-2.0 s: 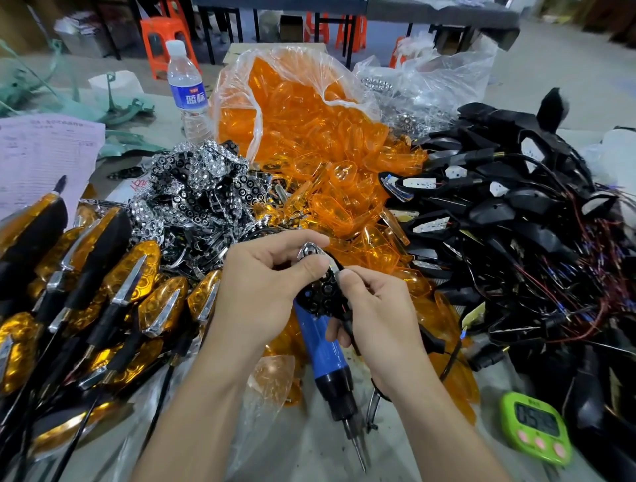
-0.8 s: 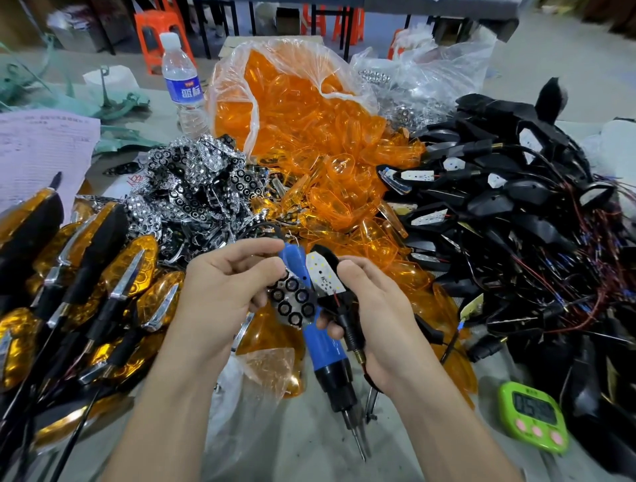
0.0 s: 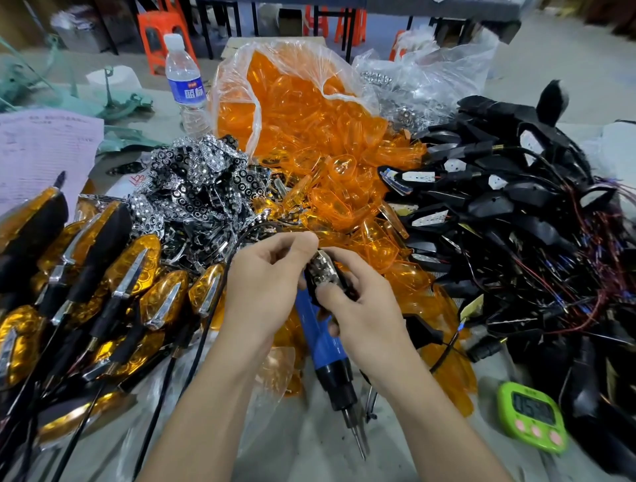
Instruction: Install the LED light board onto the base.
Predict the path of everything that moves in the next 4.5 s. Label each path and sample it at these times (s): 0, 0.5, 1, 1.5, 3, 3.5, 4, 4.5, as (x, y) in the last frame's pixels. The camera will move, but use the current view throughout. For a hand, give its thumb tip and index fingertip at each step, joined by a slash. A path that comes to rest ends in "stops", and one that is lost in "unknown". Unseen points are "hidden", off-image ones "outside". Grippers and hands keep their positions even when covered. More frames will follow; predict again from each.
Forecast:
black lamp base with white LED board and cable: (329, 284) (340, 289) (327, 278) (324, 280) (327, 285) (333, 290) (338, 282) (299, 261)
chrome perforated LED reflector plate: (320, 268) (336, 254) (353, 256) (359, 271) (333, 272) (328, 272) (335, 260) (286, 237)
left hand: (312, 236)/(320, 240) (334, 294)/(345, 255) (339, 273)/(344, 259) (322, 266)/(337, 245) (324, 263)/(330, 243) (323, 269)/(334, 234) (341, 263)/(352, 242) (285, 234)/(298, 229)
right hand: (320, 280)/(311, 250) (342, 262)/(332, 243) (357, 261)/(356, 250) (365, 273)/(365, 263) (315, 286)/(331, 261) (332, 279)/(333, 248) (338, 273)/(344, 249) (319, 326)/(314, 319)

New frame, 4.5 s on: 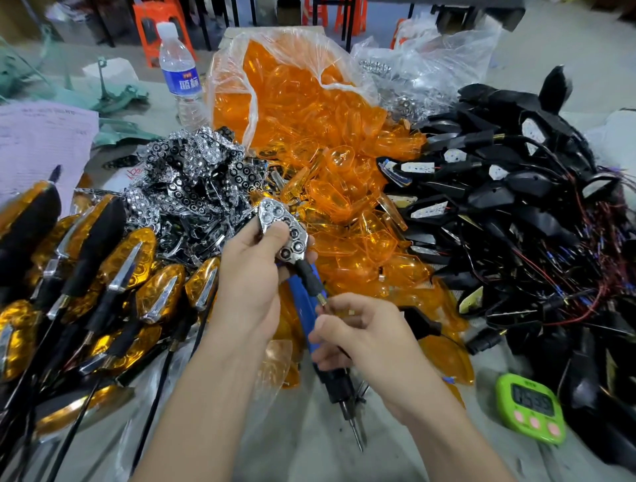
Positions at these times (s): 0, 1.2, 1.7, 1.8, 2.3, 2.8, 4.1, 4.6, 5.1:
black lamp base with white LED board and cable: (295, 253) (304, 252) (306, 252) (307, 253) (302, 257) (303, 258) (304, 260) (315, 266) (321, 259)
chrome perforated LED reflector plate: (282, 230) (291, 225) (294, 226) (293, 227) (288, 230) (288, 232) (293, 236) (308, 244) (325, 237)
left hand: (282, 226)/(295, 221) (311, 257)/(282, 170) (305, 259)/(299, 190) (304, 258)/(297, 194) (297, 257)/(292, 207) (290, 211)/(300, 212) (285, 188)/(300, 194) (311, 213)/(320, 206) (312, 249)/(332, 214)
right hand: (316, 319)/(311, 312) (333, 310)/(320, 318) (335, 310)/(323, 322) (335, 310)/(321, 321) (333, 309)/(321, 320) (336, 309)/(325, 325) (325, 310)/(318, 325) (305, 259)/(300, 232) (320, 248)/(330, 237)

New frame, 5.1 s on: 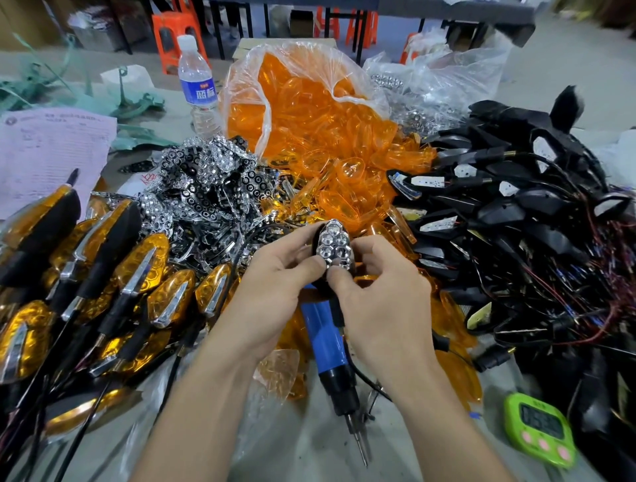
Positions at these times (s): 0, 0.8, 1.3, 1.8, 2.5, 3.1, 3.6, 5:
black lamp base with white LED board and cable: (331, 270) (336, 270) (325, 294) (316, 291) (321, 290) (332, 290) (338, 288) (325, 288)
chrome perforated LED reflector plate: (335, 248) (362, 254) (336, 269) (372, 256) (364, 263) (372, 263) (378, 258) (344, 287)
left hand: (322, 260)/(343, 226) (333, 278)/(339, 243) (313, 265)/(348, 243) (305, 246)/(336, 256) (306, 239)/(343, 275) (336, 276)/(361, 270) (341, 281)/(359, 277) (325, 273)/(345, 286)
right hand: (330, 259)/(340, 249) (372, 255)/(366, 243) (345, 264)/(344, 263) (373, 253)/(364, 243) (330, 263)/(338, 272) (335, 262)/(331, 249) (341, 261)/(341, 251) (339, 281)/(351, 266)

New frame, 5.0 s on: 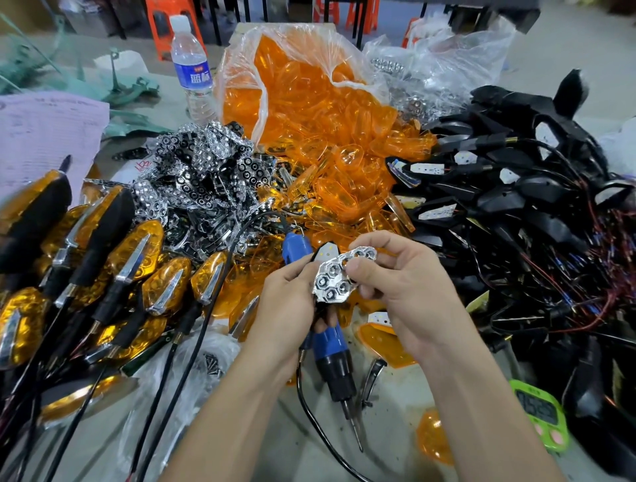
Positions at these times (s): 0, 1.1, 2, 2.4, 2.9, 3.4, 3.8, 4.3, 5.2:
black lamp base with white LED board and cable: (322, 276) (334, 298) (331, 305) (329, 306) (326, 302) (323, 295) (323, 298) (327, 299) (326, 304)
chrome perforated LED reflector plate: (341, 274) (339, 277) (346, 282) (337, 283) (335, 276) (338, 259) (336, 278) (336, 277) (335, 282)
left hand: (322, 261)/(343, 274) (334, 264)/(355, 282) (332, 263)/(361, 266) (333, 267)/(363, 286) (323, 255)/(351, 276) (316, 255)/(346, 273) (317, 252)/(348, 274) (344, 280)/(352, 273) (344, 276)/(357, 283)
right hand: (336, 269)/(348, 253) (337, 262)/(344, 239) (363, 251)/(351, 242) (348, 254)/(339, 236) (345, 246)/(341, 236) (359, 232)/(348, 230) (352, 244)/(341, 247) (345, 242)/(341, 242) (346, 262)/(328, 257)

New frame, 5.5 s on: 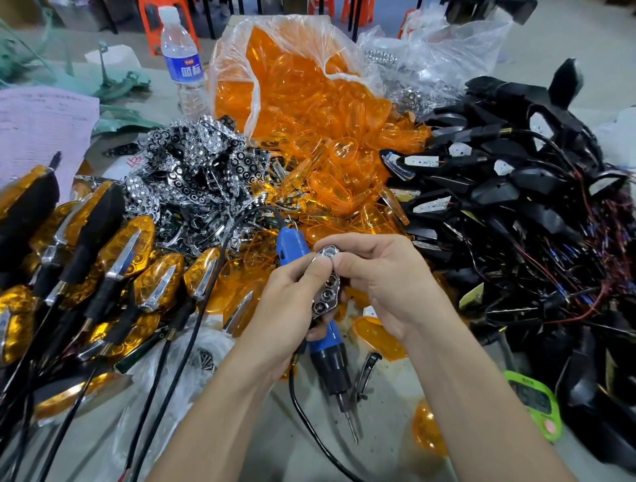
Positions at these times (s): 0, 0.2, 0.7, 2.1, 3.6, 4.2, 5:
black lamp base with white LED board and cable: (318, 300) (317, 293) (292, 248) (301, 248) (293, 261) (294, 264) (301, 264)
chrome perforated LED reflector plate: (325, 282) (323, 270) (281, 220) (289, 223) (274, 248) (272, 255) (281, 257)
left hand: (327, 255)/(341, 276) (319, 247)/(339, 268) (263, 204)/(307, 223) (290, 239)/(284, 180) (279, 275)/(269, 227) (279, 270)/(271, 231) (284, 273)/(282, 233)
right hand: (333, 261)/(319, 249) (328, 250)/(313, 238) (319, 305)/(310, 298) (330, 306)/(323, 319) (344, 292)/(349, 292) (358, 288)/(354, 279) (365, 277)/(363, 273)

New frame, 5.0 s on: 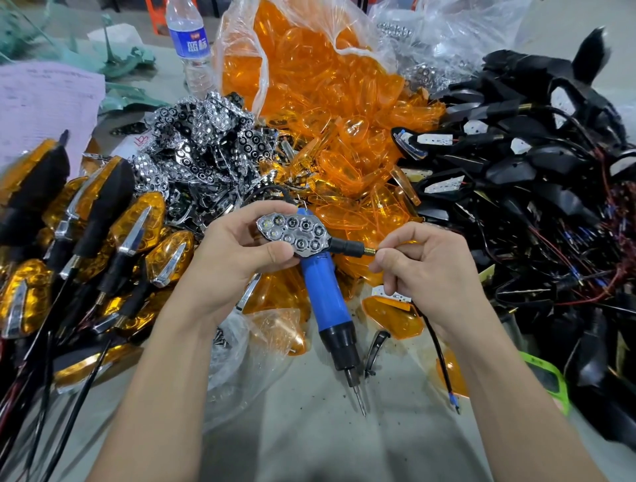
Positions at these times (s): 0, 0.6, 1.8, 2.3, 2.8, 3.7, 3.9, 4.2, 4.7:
black lamp base with white LED board and cable: (313, 241) (315, 245) (326, 250) (322, 251) (317, 243) (314, 253) (306, 249) (298, 256) (261, 271)
chrome perforated LED reflector plate: (293, 234) (295, 240) (307, 251) (303, 246) (302, 237) (304, 235) (295, 229) (289, 230) (252, 244)
left hand: (297, 249)/(295, 209) (301, 258)/(301, 219) (297, 231)/(316, 228) (298, 211)/(305, 216) (279, 213)/(298, 203) (289, 195)/(315, 210) (283, 195)/(312, 204) (272, 205)/(296, 208) (242, 217)/(269, 232)
right hand: (377, 255)/(375, 251) (380, 255)/(381, 251) (379, 256)/(374, 254) (351, 252)/(343, 231) (305, 240)/(303, 222) (301, 224)/(292, 247) (293, 217)/(284, 241) (278, 239)/(270, 253) (246, 239)/(265, 278)

